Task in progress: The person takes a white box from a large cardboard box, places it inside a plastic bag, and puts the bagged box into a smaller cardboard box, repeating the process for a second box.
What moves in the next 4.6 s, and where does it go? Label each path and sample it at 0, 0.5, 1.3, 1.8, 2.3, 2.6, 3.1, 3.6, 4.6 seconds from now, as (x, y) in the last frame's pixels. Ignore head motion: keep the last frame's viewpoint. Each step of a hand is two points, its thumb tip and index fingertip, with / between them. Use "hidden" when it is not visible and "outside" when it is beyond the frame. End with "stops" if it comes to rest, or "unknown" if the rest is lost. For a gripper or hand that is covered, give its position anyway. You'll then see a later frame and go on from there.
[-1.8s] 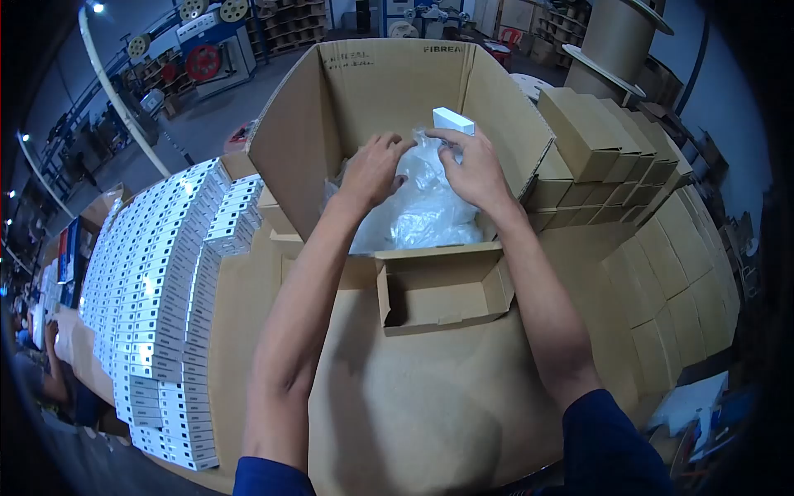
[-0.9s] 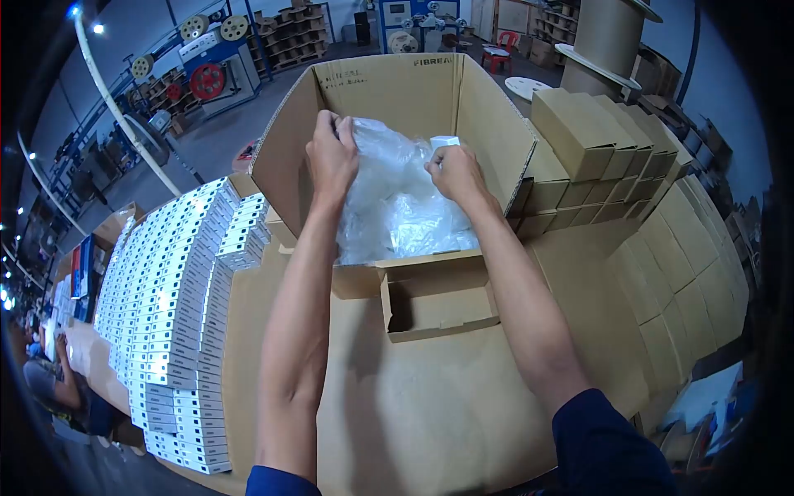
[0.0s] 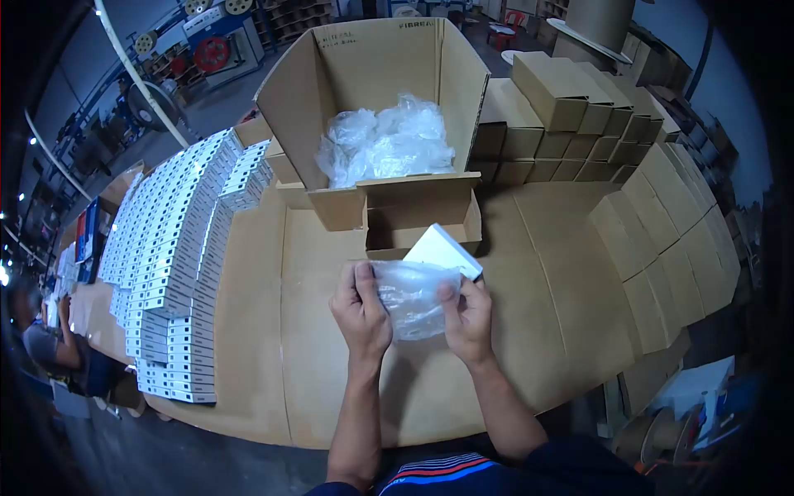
small white box: (443, 257) (452, 295) (458, 311) (471, 304) (466, 313) (502, 271) (422, 295) (433, 306) (401, 312)
clear plastic bag: (413, 298) (434, 335) (420, 332) (427, 300) (421, 316) (434, 339) (430, 337) (429, 349) (411, 346)
left hand: (360, 263)/(379, 275) (426, 322)/(426, 311) (414, 309)/(407, 287) (422, 329)/(415, 313) (436, 336)/(421, 310) (438, 352)/(422, 330) (438, 351)/(416, 315) (432, 364)/(416, 338) (368, 322)/(386, 311)
right hand: (436, 285)/(434, 280) (440, 328)/(445, 320) (446, 340)/(450, 337) (459, 322)/(461, 327) (451, 339)/(454, 337) (517, 282)/(546, 249) (458, 296)/(433, 297) (454, 296)/(439, 307) (437, 316)/(433, 310)

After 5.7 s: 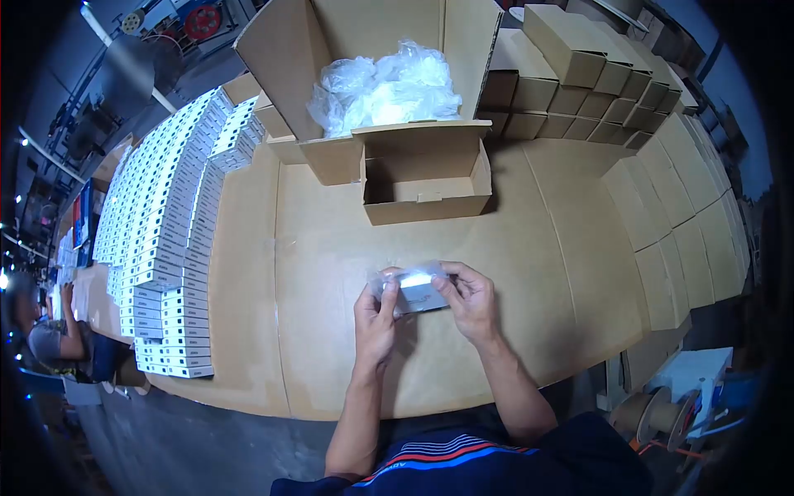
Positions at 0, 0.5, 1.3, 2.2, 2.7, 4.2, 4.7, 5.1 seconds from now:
small white box: (417, 291) (412, 292) (411, 294) (472, 167) (480, 174) stops
clear plastic bag: (412, 289) (404, 286) (407, 296) (472, 168) (480, 174) stops
small white box: hidden hidden hidden hidden hidden (173, 328) (368, 54) (403, 13)
left hand: (391, 280)/(402, 272) (381, 275)/(395, 277) (410, 306)/(407, 283) (410, 245)/(374, 198) (395, 262)/(364, 211) (191, 349)/(182, 364) (311, 129)/(302, 120) (343, 54)/(340, 57)
right hand: (432, 283)/(430, 270) (424, 301)/(420, 281) (437, 306)/(425, 285) (477, 177)/(483, 172) (493, 192)/(498, 173) (176, 334)/(170, 324) (368, 85)/(352, 75) (387, 31)/(382, 20)

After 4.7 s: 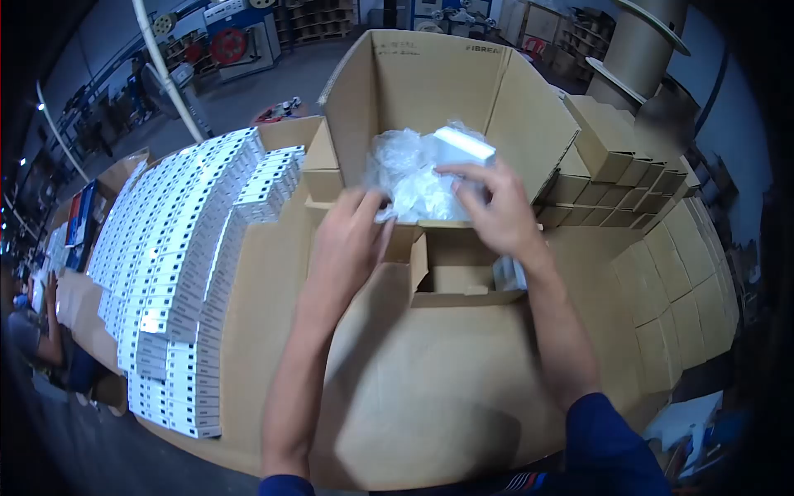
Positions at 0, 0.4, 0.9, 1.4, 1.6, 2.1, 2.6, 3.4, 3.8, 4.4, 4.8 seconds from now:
small white box: (463, 154) (478, 103) (492, 174) (493, 306) (481, 349) (500, 350) (503, 351) (525, 344) (520, 356) (464, 363) (439, 362)
clear plastic bag: hidden (405, 130) (435, 199) (460, 374) (455, 380) (479, 367) (452, 359) (458, 378) (469, 392) (459, 392) (449, 400)
left hand: (389, 218)/(382, 208) (404, 128)/(397, 130) (396, 214)/(398, 204) (425, 355)/(428, 359) (412, 361)/(420, 363) (464, 377)/(475, 360) (383, 343)/(364, 330) (469, 393)/(451, 370) (475, 404)/(459, 378) (469, 398)/(450, 365) (419, 378)/(431, 363)
right hand: (458, 186)/(443, 172) (462, 120)/(456, 105) (469, 189)/(463, 198) (497, 318)/(485, 333) (478, 378)/(471, 375) (476, 388)/(490, 382) (483, 381)/(488, 376) (539, 354)/(525, 339) (535, 365)/(546, 355) (505, 361)/(480, 357) (489, 371)/(486, 338)

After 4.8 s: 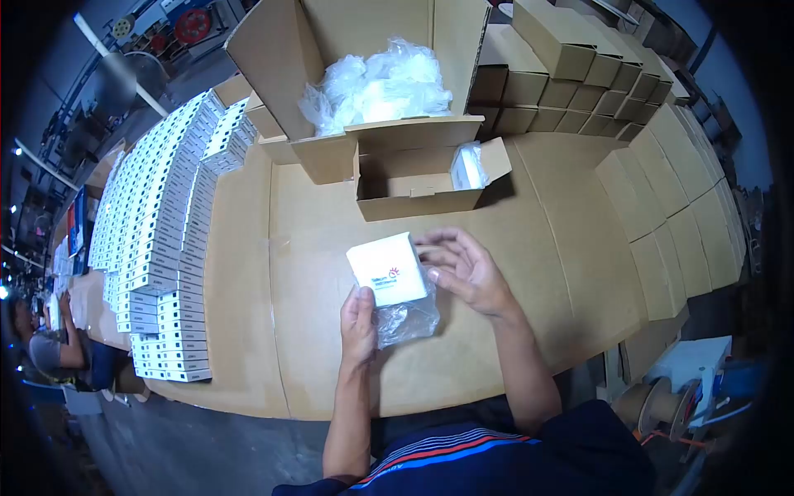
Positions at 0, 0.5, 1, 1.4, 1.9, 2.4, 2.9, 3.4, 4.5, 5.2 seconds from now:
small white box: (387, 270) (394, 286) (407, 284) (404, 293) (400, 292) (403, 292) (410, 274) (455, 154) (459, 168) (458, 171)
clear plastic bag: (403, 312) (396, 296) (403, 276) (399, 288) (397, 288) (401, 294) (406, 275) (455, 154) (459, 168) (458, 171)
left hand: (365, 288)/(382, 273) (350, 283)/(359, 254) (366, 282)/(362, 252) (377, 280)/(394, 280) (358, 275)/(380, 277) (400, 305)/(396, 285) (398, 293)/(391, 263) (384, 240)/(366, 196) (385, 242)/(360, 198) (146, 334)/(112, 347)
right hand: (431, 273)/(426, 237) (430, 273)/(426, 270) (416, 287)/(426, 245) (419, 288)/(411, 278) (408, 303)/(402, 283) (415, 304)/(410, 282) (442, 285)/(426, 270) (461, 170)/(468, 160) (453, 193)/(468, 164) (218, 317)/(184, 290)

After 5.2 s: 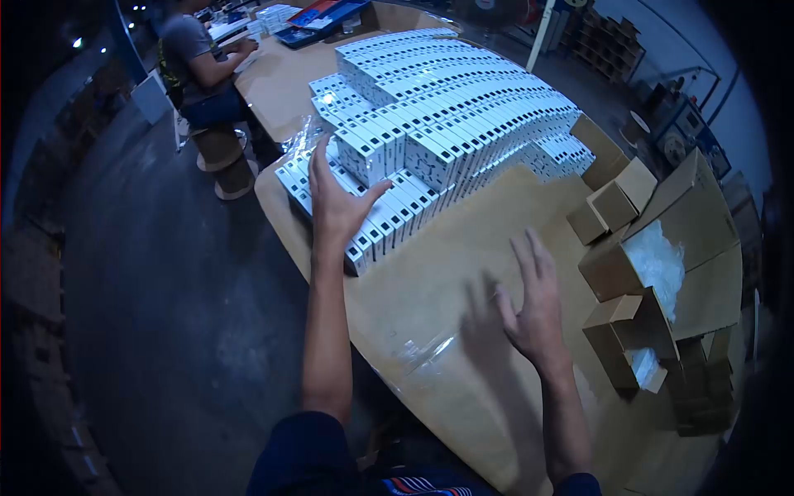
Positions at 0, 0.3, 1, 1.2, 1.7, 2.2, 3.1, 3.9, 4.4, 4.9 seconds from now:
small white box: (354, 155) (351, 151) (528, 255) (605, 286) (705, 284) (702, 279) (611, 407) (606, 408) (635, 413) (635, 403)
clear plastic bag: hidden hidden hidden hidden (650, 245) (686, 273) (590, 406) (591, 389) (581, 406) (572, 417)
left hand: (381, 184)/(326, 137) (375, 167)/(322, 124) (505, 277)/(487, 271) (562, 278)/(553, 288) (637, 233)/(639, 234) (683, 269)/(686, 263) (605, 382)/(598, 384) (589, 377)/(588, 372) (571, 422)/(579, 398) (570, 426)/(577, 403)
right hand: (504, 289)/(515, 240) (439, 235)/(433, 199) (531, 267)/(520, 254) (599, 303)/(594, 294) (691, 297)/(695, 283) (686, 288)/(689, 275) (603, 419)/(597, 416) (596, 413)/(584, 410) (638, 423)/(657, 411) (638, 412)/(652, 408)

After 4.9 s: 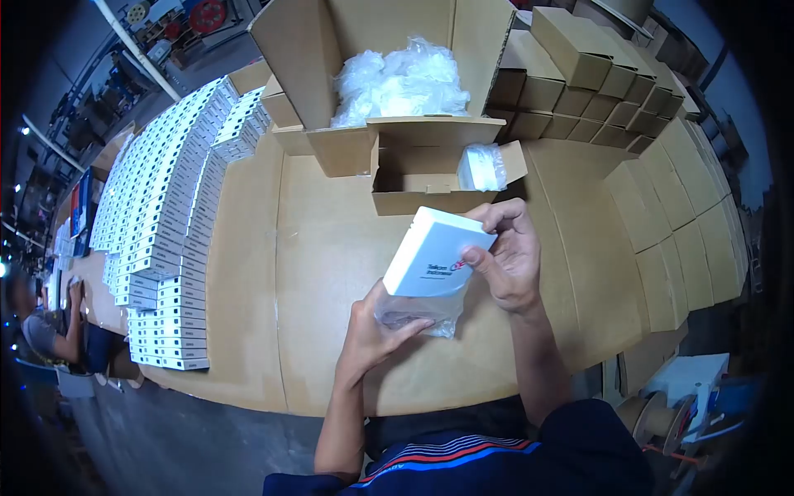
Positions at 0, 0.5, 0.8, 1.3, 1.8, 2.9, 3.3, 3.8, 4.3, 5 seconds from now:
small white box: (437, 253) (431, 265) (411, 260) (403, 267) (411, 290) (405, 283) (409, 293) (414, 293) (435, 264) (465, 160)
clear plastic bag: (422, 310) (428, 310) (416, 312) (410, 307) (412, 288) (404, 278) (406, 292) (410, 294) (430, 265) (465, 159)
left hand: (430, 320)/(411, 295) (433, 320)/(416, 289) (402, 298)/(401, 279) (361, 281)/(385, 268) (371, 293)/(356, 242) (369, 271)/(385, 269) (365, 277)/(373, 284) (406, 301)/(405, 285) (418, 283)/(406, 250) (400, 239)/(387, 189)
right hand: (460, 253)/(484, 225) (442, 259)/(451, 231) (419, 238)/(424, 228) (441, 272)/(437, 266) (447, 269)/(442, 263) (438, 289)/(430, 280) (424, 303)/(421, 280) (432, 301)/(426, 270) (467, 275)/(461, 259) (468, 177)/(475, 171)

